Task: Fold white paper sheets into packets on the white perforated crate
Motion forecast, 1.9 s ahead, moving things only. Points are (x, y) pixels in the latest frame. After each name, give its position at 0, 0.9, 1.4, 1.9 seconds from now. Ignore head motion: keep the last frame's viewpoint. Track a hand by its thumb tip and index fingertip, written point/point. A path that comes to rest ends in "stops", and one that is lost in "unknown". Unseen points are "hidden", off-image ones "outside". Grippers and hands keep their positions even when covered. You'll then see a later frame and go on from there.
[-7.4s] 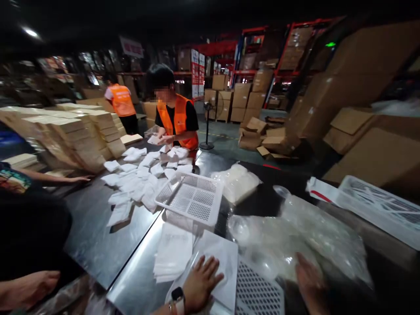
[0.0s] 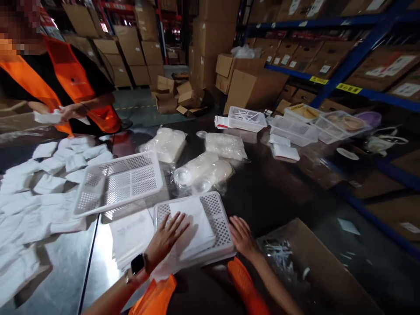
white paper sheet: (192, 228) (191, 227) (192, 221) (191, 216)
left hand: (172, 234)/(187, 223) (182, 243)/(193, 236) (180, 241)/(188, 235) (173, 218)/(177, 224)
right hand: (234, 233)/(227, 226) (209, 235)/(201, 237) (215, 226)/(206, 225) (208, 212)/(208, 220)

